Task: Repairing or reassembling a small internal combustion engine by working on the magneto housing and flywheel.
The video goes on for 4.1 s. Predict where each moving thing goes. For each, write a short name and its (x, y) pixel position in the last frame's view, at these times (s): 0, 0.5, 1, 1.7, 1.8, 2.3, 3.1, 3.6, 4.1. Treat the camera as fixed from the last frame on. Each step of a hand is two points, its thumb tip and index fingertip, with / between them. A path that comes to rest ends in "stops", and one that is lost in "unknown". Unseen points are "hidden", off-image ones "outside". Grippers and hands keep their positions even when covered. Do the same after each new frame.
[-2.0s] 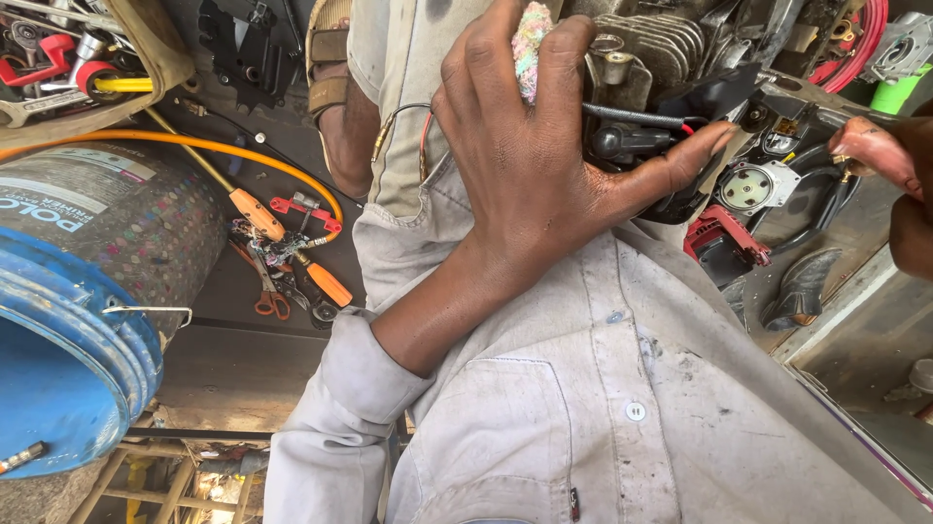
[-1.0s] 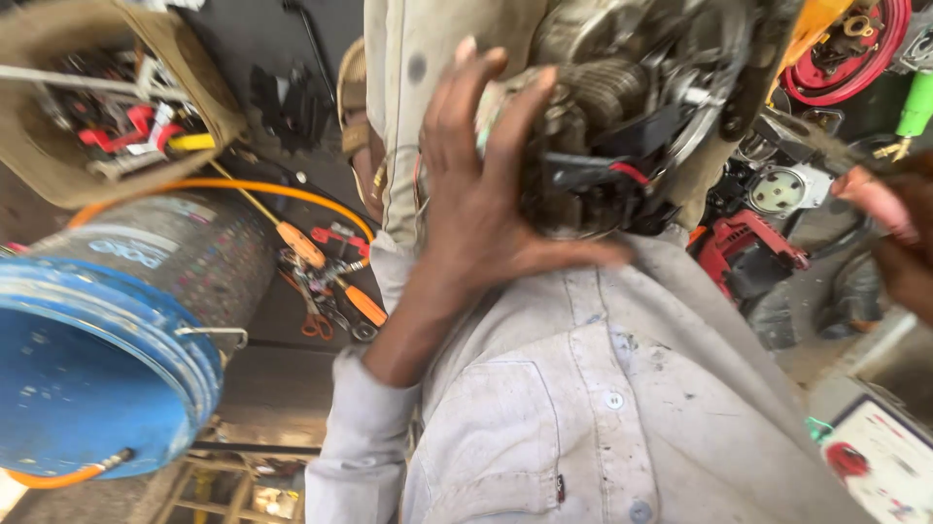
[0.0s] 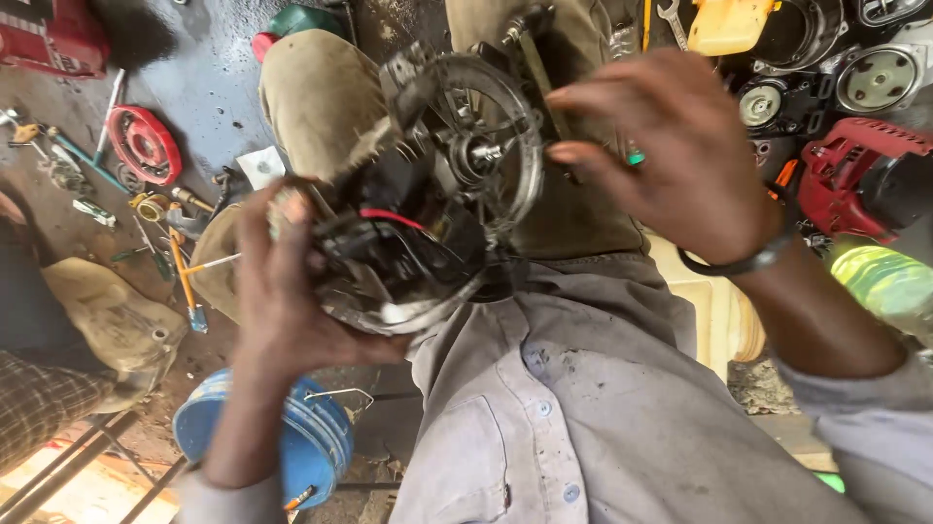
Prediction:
small engine block with magneto housing: (423, 189) (400, 159) (404, 152) (405, 146) (415, 142) (408, 154) (397, 189) (397, 187) (404, 175)
multicolored cleaning rag: (280, 215) (255, 129) (262, 101) (258, 124) (259, 123) (248, 145) (279, 190) (312, 224) (336, 246)
pliers with worn red handle: hidden hidden hidden hidden hidden hidden (727, 142) (596, 163) (582, 161)
left hand: (409, 323)/(287, 195) (362, 290)/(288, 87) (337, 296)/(318, 69) (364, 295)/(326, 84) (356, 299)/(324, 93) (336, 303)/(327, 94) (347, 332)/(334, 143) (398, 364)/(387, 177) (402, 341)/(422, 194)
right hand: (561, 143)/(576, 86) (491, 135)/(480, 110) (488, 136)/(494, 91) (660, 169)/(686, 166) (661, 162)/(694, 157) (653, 152)/(683, 145) (725, 169)/(721, 145) (691, 209)/(623, 147) (645, 181)/(608, 148)

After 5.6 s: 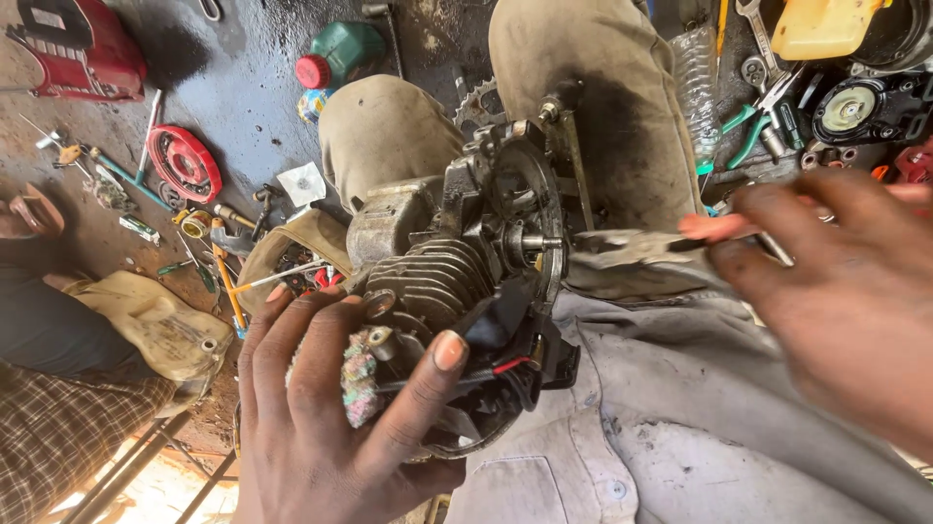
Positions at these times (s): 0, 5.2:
small engine block with magneto housing: (459, 284) (415, 289)
left hand: (454, 451)/(461, 339) (549, 501)/(491, 391)

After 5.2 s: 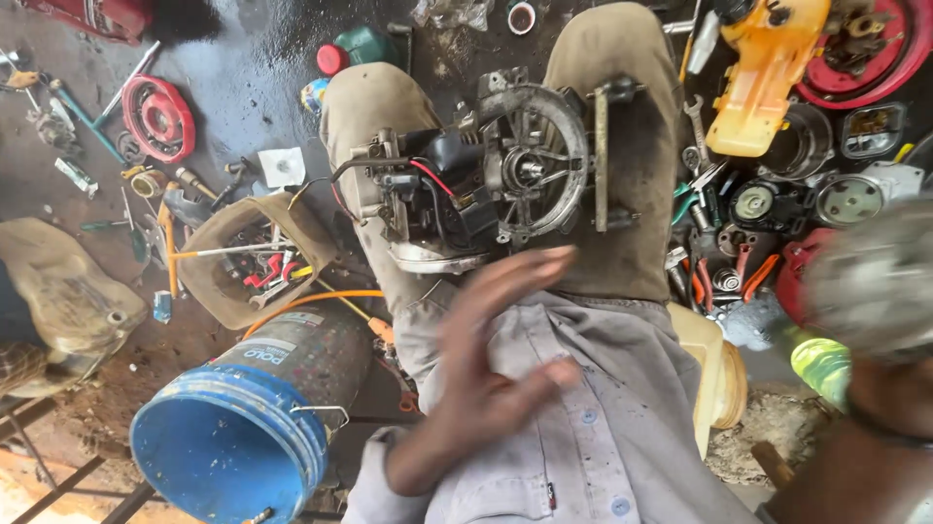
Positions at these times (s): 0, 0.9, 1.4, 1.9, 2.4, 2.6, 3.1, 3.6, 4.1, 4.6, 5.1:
multicolored cleaning rag: hidden (603, 347) (628, 353) (636, 308) (624, 293) (604, 262) (629, 360) (655, 373) (691, 390) (694, 382) (848, 348)
round finned metal flywheel: hidden (601, 323) (599, 329) (579, 316) (582, 329) (564, 332) (552, 400) (602, 407) (605, 402) (606, 395) (601, 379)
left hand: (555, 348)/(521, 262) (514, 270)/(626, 241) (525, 274)/(616, 239) (515, 271)/(604, 228) (518, 312)/(597, 229) (514, 350)/(573, 230) (475, 460)/(575, 268) outside/(599, 300) outside/(606, 315) (674, 508)/(603, 319) (655, 517)/(579, 294)

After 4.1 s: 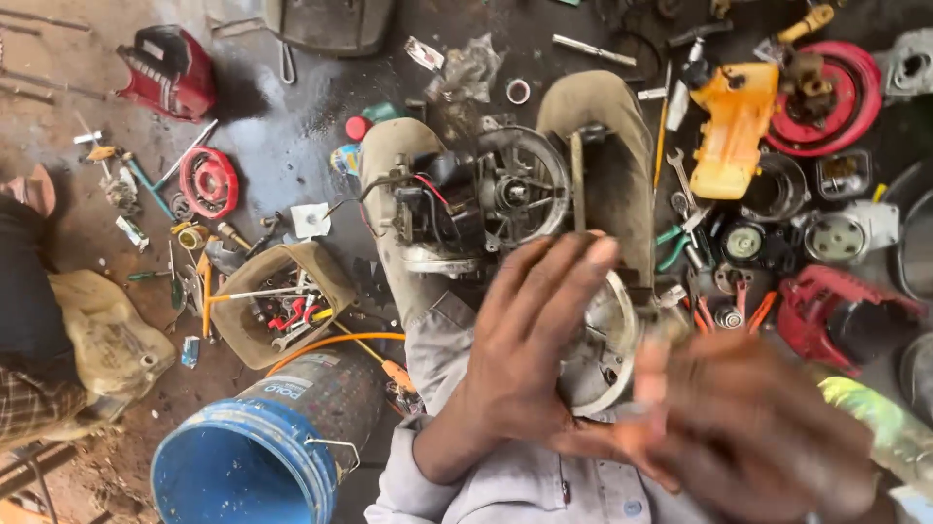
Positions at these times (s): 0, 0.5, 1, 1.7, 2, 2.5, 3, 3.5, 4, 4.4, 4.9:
multicolored cleaning rag: (663, 332) (668, 339) (796, 331) (665, 296) (686, 296) hidden hidden hidden (742, 199) (504, 287) (560, 289)
round finned metal flywheel: (595, 342) (596, 340) (592, 329) (600, 331) (595, 318) (617, 314) (565, 315) (529, 310) (530, 292) (563, 305) (568, 326)
left hand: (660, 467)/(596, 256) (656, 453)/(593, 261) (639, 465)/(575, 248) (656, 415)/(671, 339) (640, 393)/(673, 331) (648, 404)/(709, 354) (459, 320)/(533, 220) (447, 289)/(561, 238) (431, 273)/(540, 216) (493, 272)/(549, 250) (503, 276)/(591, 264)
right hand: (639, 380)/(656, 342) (653, 380)/(656, 353) (872, 335)/(888, 322) (707, 357)/(673, 322) (693, 338)/(678, 303) (681, 295)/(665, 253) (641, 312)/(626, 271) (622, 330)/(633, 277) (732, 235)/(734, 210) (588, 301)/(527, 297) (587, 307)/(564, 280)

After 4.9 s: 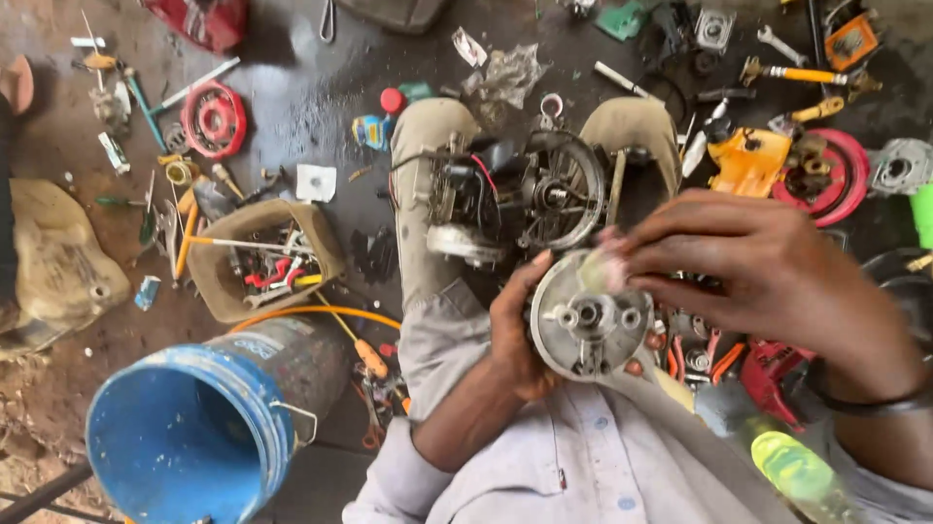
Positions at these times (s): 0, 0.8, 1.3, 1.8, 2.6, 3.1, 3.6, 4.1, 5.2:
multicolored cleaning rag: (605, 266) (539, 319) (555, 306) (523, 300) (596, 238) (859, 374) hidden hidden (597, 303)
round finned metal flywheel: (589, 313) (565, 271) (551, 274) (553, 287) (533, 316) (541, 275) (552, 279) (552, 274) (562, 285)
left hand: (536, 252)/(622, 258) (504, 239)/(590, 215) (482, 243)/(571, 218) (454, 263)/(546, 220) (492, 316)/(563, 226) (472, 247)/(570, 211) (479, 259)/(571, 207) (477, 249)/(575, 208) (514, 273)/(580, 211)
right hand: (626, 289)/(613, 258) (589, 339)/(579, 310) (567, 331)/(560, 304) (571, 284)/(560, 261) (642, 245)/(619, 240) (869, 311)/(851, 335) (612, 336)/(614, 304) (734, 279)/(739, 274) (607, 306)/(632, 286)

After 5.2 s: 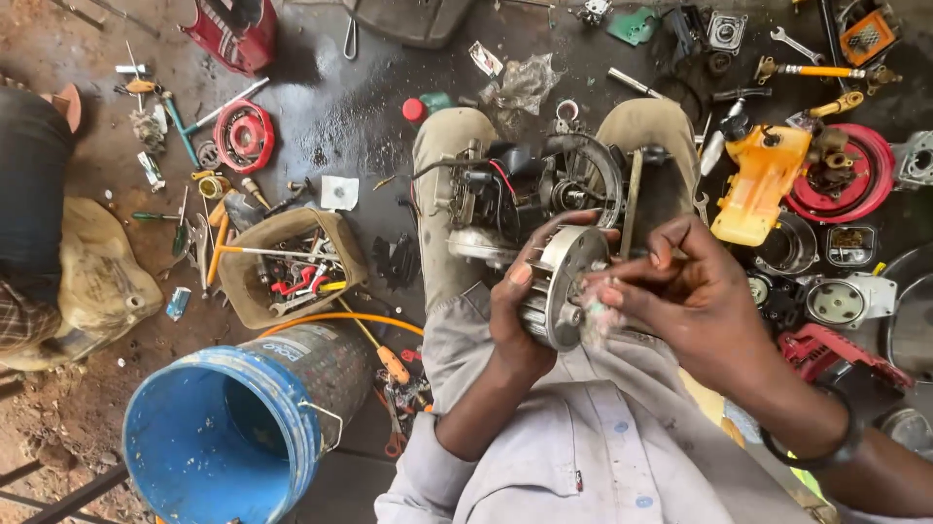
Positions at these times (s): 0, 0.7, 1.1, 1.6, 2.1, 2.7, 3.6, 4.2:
small engine block with magneto housing: (534, 196) (534, 196) (534, 196) (534, 196) (534, 196) (534, 196) (556, 229) (564, 244)
multicolored cleaning rag: (601, 306) (709, 255) hidden hidden hidden hidden hidden hidden
round finned metal flywheel: (566, 287) (547, 301) (547, 300) (543, 295) (535, 281) (486, 296) (387, 300) (388, 311)
left hand: (518, 273)/(584, 215) (490, 280)/(565, 243) (492, 272)/(559, 237) (484, 264)/(556, 236) (471, 254)/(554, 215) (422, 278)/(504, 228) (329, 304)/(386, 248) (325, 321)/(372, 259)
right hand: (611, 309)/(636, 289) (738, 230)/(734, 233) (602, 338)/(591, 309) (580, 334)/(569, 314) (579, 328)/(572, 308) (626, 266)/(630, 254) (575, 215)/(567, 199) (604, 238)/(601, 198)

